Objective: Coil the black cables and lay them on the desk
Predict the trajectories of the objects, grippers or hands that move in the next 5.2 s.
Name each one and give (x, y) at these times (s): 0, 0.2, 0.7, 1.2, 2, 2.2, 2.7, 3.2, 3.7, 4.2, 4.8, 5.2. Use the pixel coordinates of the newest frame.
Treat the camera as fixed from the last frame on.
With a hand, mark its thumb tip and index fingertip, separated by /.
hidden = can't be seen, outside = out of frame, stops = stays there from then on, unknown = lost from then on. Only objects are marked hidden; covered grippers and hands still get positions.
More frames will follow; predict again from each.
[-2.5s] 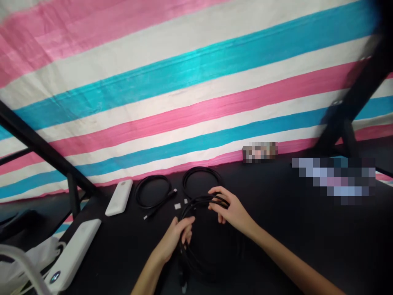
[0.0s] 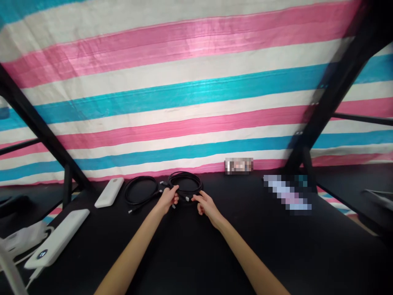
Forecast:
black cable: (142, 191) (142, 191) (140, 190) (136, 196) (169, 238) (162, 241) (185, 273) outside (208, 292) (202, 259) (194, 252) (184, 240)
left hand: (182, 184)/(175, 191) (181, 188)/(177, 195) (156, 195)/(154, 191) (148, 194)/(147, 199) (181, 269)/(187, 257) (171, 273)/(179, 262) outside outside outside (113, 281)/(115, 274) (124, 283)/(128, 285) (144, 276)/(144, 290)
right hand: (193, 194)/(193, 192) (196, 193)/(194, 191) (202, 193)/(208, 182) (205, 194)/(205, 187) (189, 202)/(182, 215) (173, 230)/(173, 221) (202, 282)/(196, 271) (252, 276)/(233, 260) (282, 294)/(253, 283) (337, 258)/(312, 254) (275, 234)/(262, 237) (222, 226)/(209, 223)

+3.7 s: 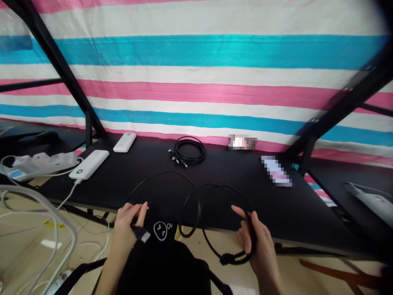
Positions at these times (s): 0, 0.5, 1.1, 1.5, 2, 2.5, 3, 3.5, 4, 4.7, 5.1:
black cable: (198, 209) (195, 186) (185, 180) (178, 171) (184, 169) (192, 159) (193, 178) (205, 211) (209, 241) (197, 205) (187, 182)
left hand: (147, 206)/(148, 207) (134, 192)/(134, 190) (140, 196)/(142, 199) (155, 193)/(155, 201) (178, 207)/(189, 203) (175, 169)/(181, 180) (180, 165)/(185, 171) (185, 197)/(182, 179) (178, 200)/(186, 209) (178, 194)/(178, 208) (180, 193)/(186, 204)
right hand: (248, 212)/(230, 207) (295, 198)/(279, 196) (257, 182)/(246, 183) (218, 173)/(208, 172) (192, 180)/(190, 181) (182, 193)/(186, 176) (189, 190)/(188, 202) (239, 228)/(218, 228) (230, 202)/(222, 207) (222, 203)/(230, 221) (204, 202)/(191, 210)

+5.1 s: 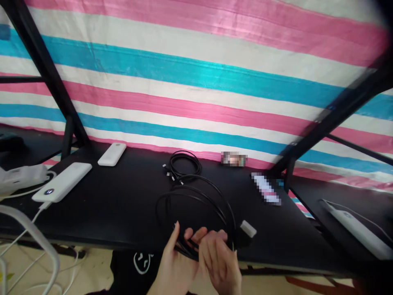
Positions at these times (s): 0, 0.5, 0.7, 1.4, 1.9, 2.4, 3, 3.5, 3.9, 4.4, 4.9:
black cable: (196, 215) (136, 224) (159, 230) (166, 230) (174, 240) (169, 212) (186, 168) stops
left hand: (182, 223)/(189, 237) (119, 210)/(106, 237) (139, 217)/(123, 244) (136, 219)/(138, 239) (150, 225)/(158, 231) (153, 195)/(141, 219) (175, 165)/(172, 173) (175, 163)/(171, 176) (173, 163)/(171, 176) (161, 162)/(162, 174) (158, 168)/(156, 173)
right hand: (212, 237)/(196, 246) (191, 214)/(177, 208) (200, 205)/(176, 200) (196, 207)/(193, 199) (191, 213)/(189, 209) (187, 197)/(185, 196) (193, 173)/(193, 172) (197, 168)/(197, 169) (197, 168)/(197, 168) (203, 168)/(204, 166) (205, 172)/(202, 172)

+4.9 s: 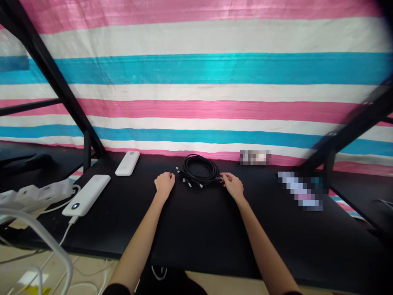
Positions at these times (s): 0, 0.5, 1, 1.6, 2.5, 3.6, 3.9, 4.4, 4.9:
black cable: (200, 170) (200, 170) (200, 170) (200, 170) (200, 170) (192, 172) (190, 173) (165, 167) (150, 167)
black cable: (201, 169) (201, 169) (201, 169) (201, 169) (201, 168) (191, 171) (189, 172) (163, 166) (148, 166)
black cable: (200, 172) (200, 172) (200, 172) (200, 172) (200, 172) (192, 174) (190, 175) (165, 168) (150, 168)
left hand: (172, 174)/(172, 179) (173, 175)/(172, 180) (174, 175)/(172, 181) (176, 175)/(173, 181) (193, 177)/(190, 169) (202, 196)/(194, 183) (198, 187)/(194, 184) (177, 178)/(170, 176) (164, 174)/(156, 174)
right hand: (224, 175)/(220, 174) (226, 174)/(223, 173) (229, 172)/(228, 174) (227, 173)/(227, 176) (227, 174)/(226, 174) (210, 178)/(209, 173) (212, 176)/(210, 174) (214, 176)/(211, 174) (212, 179)/(210, 177)

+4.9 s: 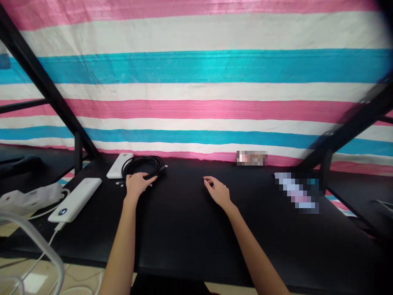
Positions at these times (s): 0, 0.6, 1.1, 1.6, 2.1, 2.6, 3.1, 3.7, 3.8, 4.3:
black cable: (142, 168) (144, 168) (143, 168) (134, 165) (148, 178) (184, 201) (185, 202) (180, 200) (178, 199) (177, 202)
left hand: (157, 177)/(150, 177) (151, 170)/(150, 170) (154, 173)/(151, 174) (140, 163)/(143, 166) (164, 198)/(166, 194) (201, 236)/(204, 233) (187, 230)/(193, 226) (171, 224)/(174, 214) (170, 224)/(172, 213) (162, 224)/(164, 214)
right hand: (206, 181)/(204, 179) (205, 183)/(203, 181) (206, 183)/(203, 181) (206, 183)/(203, 181) (208, 176)/(199, 181) (206, 176)/(191, 183) (199, 181)/(197, 188) (196, 183)/(198, 188) (195, 185)/(196, 189) (195, 191)/(194, 193)

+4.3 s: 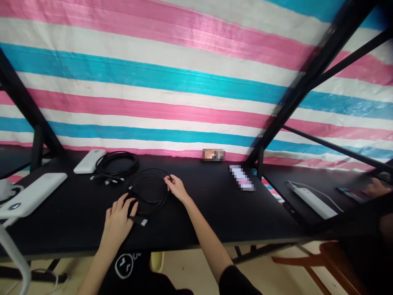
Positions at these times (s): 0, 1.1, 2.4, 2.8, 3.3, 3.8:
black cable: (149, 192) (155, 174) (169, 181) (177, 192) (173, 223) (180, 250)
left hand: (132, 208)/(135, 200) (124, 202)/(123, 197) (127, 211)/(128, 200) (117, 227)/(136, 203) (122, 240)/(128, 218) (153, 243)/(163, 218)
right hand: (165, 179)/(165, 181) (197, 165)/(192, 159) (237, 169)/(227, 159) (246, 181)/(237, 173) (238, 223)/(226, 199) (203, 223)/(187, 202)

